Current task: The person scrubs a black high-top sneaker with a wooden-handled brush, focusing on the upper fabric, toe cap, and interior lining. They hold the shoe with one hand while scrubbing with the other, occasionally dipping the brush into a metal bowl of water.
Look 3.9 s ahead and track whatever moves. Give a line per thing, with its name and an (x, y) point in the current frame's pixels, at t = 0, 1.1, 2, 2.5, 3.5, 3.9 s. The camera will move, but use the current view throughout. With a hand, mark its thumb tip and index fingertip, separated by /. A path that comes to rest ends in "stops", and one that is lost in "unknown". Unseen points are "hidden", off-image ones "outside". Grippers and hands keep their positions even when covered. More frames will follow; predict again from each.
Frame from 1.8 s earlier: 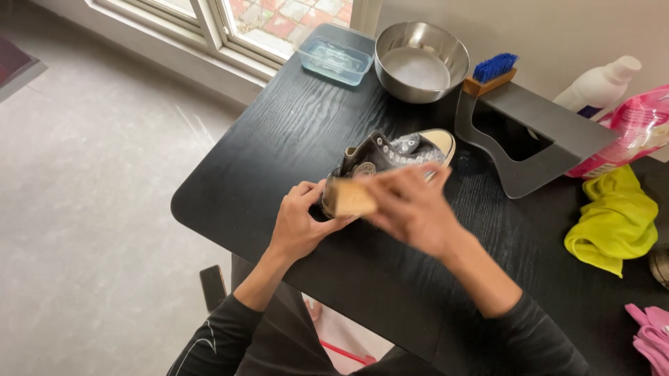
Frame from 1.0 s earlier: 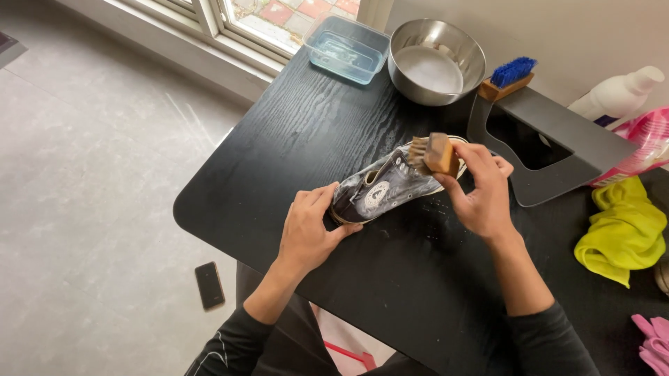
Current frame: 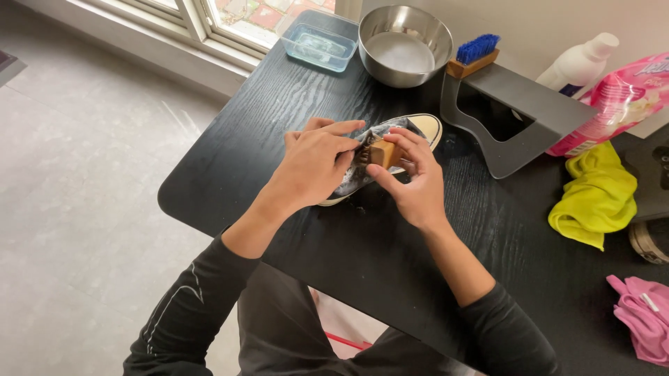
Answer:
wooden brush with brown bristles: (380, 154) (376, 157) (348, 188) (383, 157) (340, 193) (331, 195)
left hand: (350, 153)/(360, 152) (341, 149)/(357, 138) stops
right hand: (367, 170)/(387, 138) (350, 190)/(399, 163) (338, 220)/(370, 201) (363, 184)/(403, 175) (335, 217)/(368, 205) (323, 229)/(358, 211)

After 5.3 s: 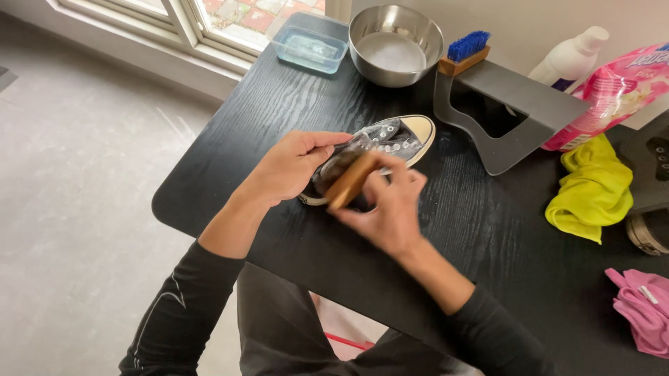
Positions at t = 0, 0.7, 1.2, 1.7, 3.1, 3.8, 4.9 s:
wooden brush with brown bristles: (350, 180) (327, 191) (347, 179) (366, 163) (431, 148) (423, 132) (366, 136)
left hand: (329, 149)/(350, 137) (327, 151)/(348, 140) (328, 151)/(346, 139) (302, 147)/(314, 130) (329, 205)/(307, 162) stops
right hand: (335, 211)/(373, 201) (318, 218)/(359, 210) (335, 205)/(373, 200) (346, 195)/(389, 191) (402, 171)/(443, 164) (399, 145)/(418, 122) (364, 144)/(382, 122)

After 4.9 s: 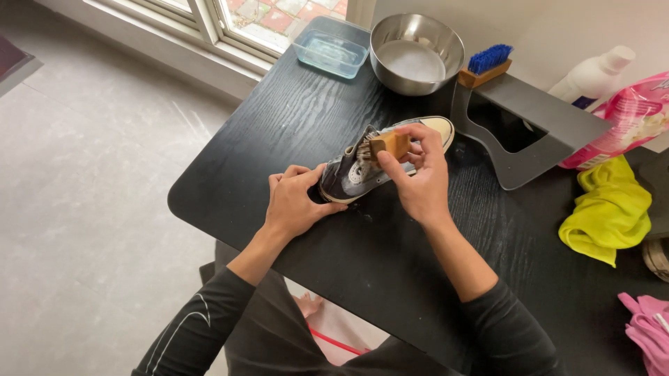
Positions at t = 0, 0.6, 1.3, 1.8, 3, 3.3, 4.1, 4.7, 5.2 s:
black high-top sneaker: (376, 165) (378, 165) (373, 171) (379, 167) (386, 158) (383, 169) (375, 166) (385, 152) (384, 149)
wooden brush with brown bristles: (386, 145) (396, 135) (386, 145) (384, 133) (360, 169) (376, 148) (395, 149) (361, 178) (359, 184)
right hand: (383, 153)/(402, 132) (378, 149)/(398, 130) (373, 175)/(401, 126) (370, 165)/(409, 135) (354, 209)/(392, 183) (361, 183)/(406, 169) (382, 182)/(424, 166) (351, 212)/(384, 206) (355, 214)/(387, 208)

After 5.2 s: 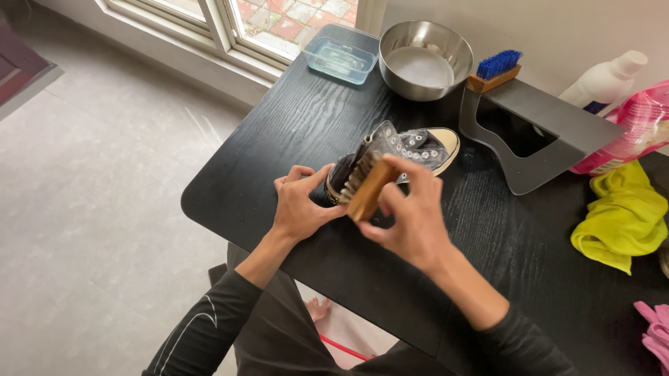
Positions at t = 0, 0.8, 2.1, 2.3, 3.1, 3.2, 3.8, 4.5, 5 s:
black high-top sneaker: (392, 151) (383, 169) (376, 149) (372, 156) (392, 151) (393, 141) (379, 148) (394, 165) (395, 165)
wooden brush with brown bristles: (368, 186) (403, 144) (372, 172) (397, 145) (331, 180) (345, 162) (372, 170) (430, 175) (393, 204)
left hand: (352, 207)/(331, 166) (354, 207)/(333, 165) (355, 202)/(329, 158) (353, 201)/(329, 158) (346, 200)/(328, 159) (348, 197)/(329, 159) (350, 204)/(327, 162) (354, 219)/(338, 178) (355, 218)/(339, 179)
right hand: (364, 216)/(395, 210) (385, 171)/(438, 167) (362, 197)/(383, 194) (369, 174)/(391, 163) (328, 201)/(324, 179) (334, 187)/(333, 163) (355, 195)/(375, 161) (407, 204)/(450, 151) (378, 235)/(421, 175)

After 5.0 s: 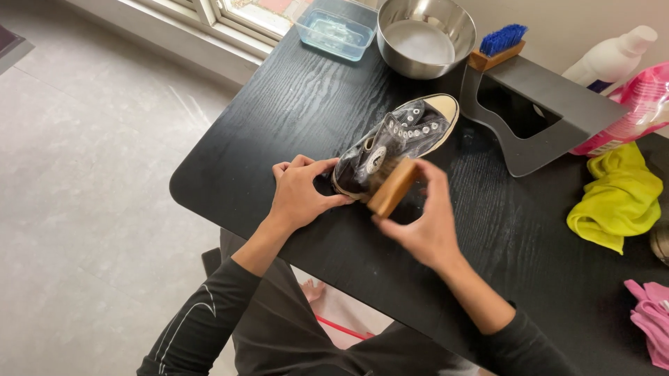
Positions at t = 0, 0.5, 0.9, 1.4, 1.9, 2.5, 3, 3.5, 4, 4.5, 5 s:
black high-top sneaker: (393, 146) (395, 146) (404, 151) (417, 150) (425, 168) (394, 169) (393, 167) (388, 162) (386, 157) stops
wooden brush with brown bristles: (392, 187) (394, 190) (446, 191) (459, 216) (494, 213) (497, 198) (480, 194) (474, 189) (460, 193) (474, 177) (482, 168)
left hand: (352, 202)/(336, 162) (352, 203)/(337, 164) (367, 226)/(364, 186) (387, 214)/(394, 203) (444, 175)/(441, 161) (438, 168)/(433, 162) (446, 164)/(443, 160) (445, 160)/(441, 159) (450, 152)/(442, 150) (449, 159)/(444, 156) (446, 154)/(443, 153)
right hand: (376, 219)/(421, 157) (378, 225)/(427, 165) (416, 229)/(473, 174) (437, 254)/(496, 192) (462, 250)/(532, 195) (464, 234)/(543, 174) (442, 223)/(504, 173) (435, 218)/(499, 175) (426, 220)/(475, 179) (446, 213)/(490, 157) (447, 197)/(498, 147)

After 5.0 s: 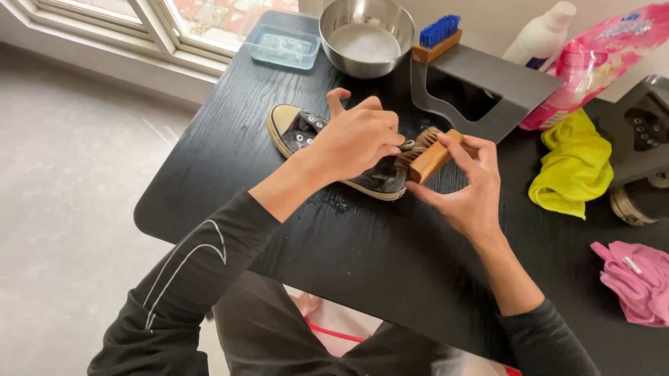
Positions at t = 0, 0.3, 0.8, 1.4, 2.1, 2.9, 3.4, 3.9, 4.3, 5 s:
black high-top sneaker: (341, 155) (340, 156) (339, 157) (342, 159) (339, 158) (344, 152) (342, 153) (338, 147) (340, 158) (358, 154)
wooden brush with brown bristles: (431, 156) (427, 151) (420, 168) (414, 185) (430, 165) (439, 161) (417, 177) (433, 141) (426, 129) (428, 126)
left hand: (397, 147)/(395, 147) (394, 148)/(393, 147) (397, 147)/(394, 146) (397, 148)/(393, 143) (399, 145)/(397, 141) (304, 152)/(281, 97) (289, 162)/(266, 106) (287, 166)/(264, 118) (290, 193)/(275, 145) (366, 167)/(361, 159)
right hand: (404, 188)/(441, 134) (402, 189)/(439, 131) (404, 204)/(427, 144) (402, 222)/(438, 153) (402, 205)/(457, 138) (412, 192)/(468, 140) (404, 210)/(443, 143) (403, 176)/(465, 118) (398, 162)/(457, 104) (401, 161)/(459, 97)

